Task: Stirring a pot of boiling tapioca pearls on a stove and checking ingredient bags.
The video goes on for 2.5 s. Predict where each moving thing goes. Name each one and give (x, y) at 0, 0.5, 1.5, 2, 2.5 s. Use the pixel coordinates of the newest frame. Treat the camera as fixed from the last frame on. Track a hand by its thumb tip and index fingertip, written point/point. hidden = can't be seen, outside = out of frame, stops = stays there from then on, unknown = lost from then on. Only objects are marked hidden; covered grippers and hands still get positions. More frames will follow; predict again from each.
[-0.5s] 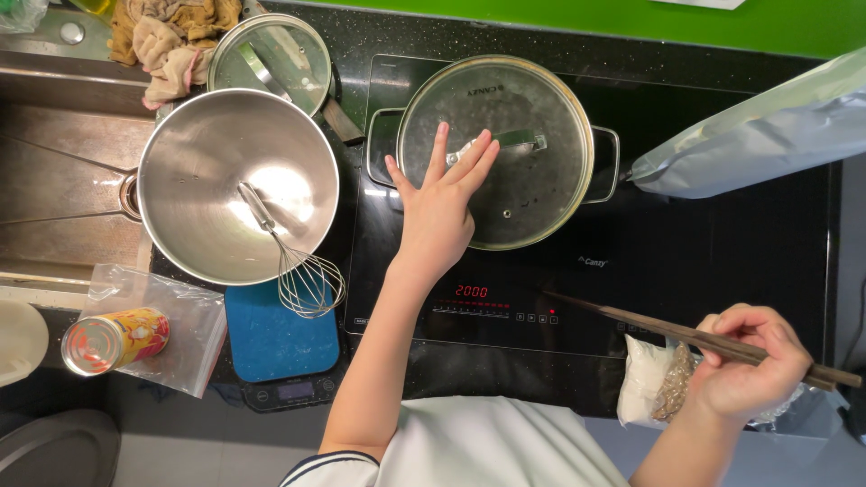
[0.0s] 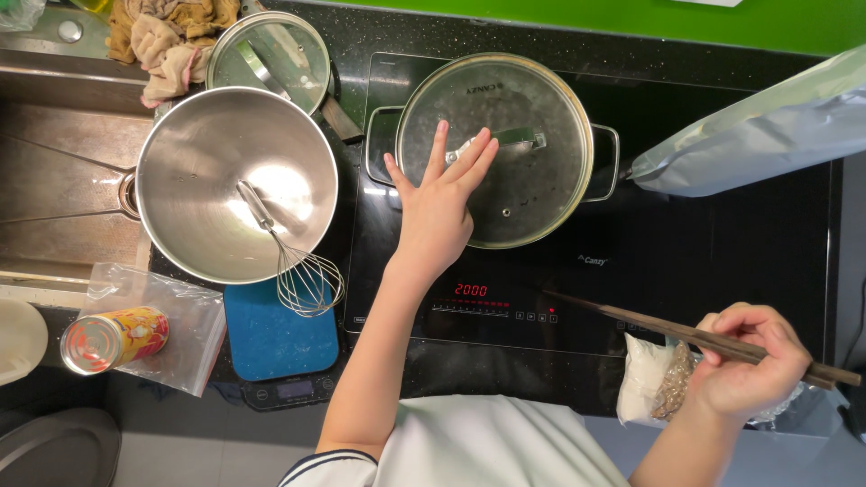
left hand: (443, 206)/(494, 141) (443, 209)/(493, 141) (444, 209)/(492, 142) (446, 210)/(492, 142) (426, 271)/(432, 277)
right hand: (777, 334)/(727, 342) (777, 332)/(726, 339) (775, 327)/(725, 335) (773, 326)/(725, 334) (768, 319)/(719, 329)

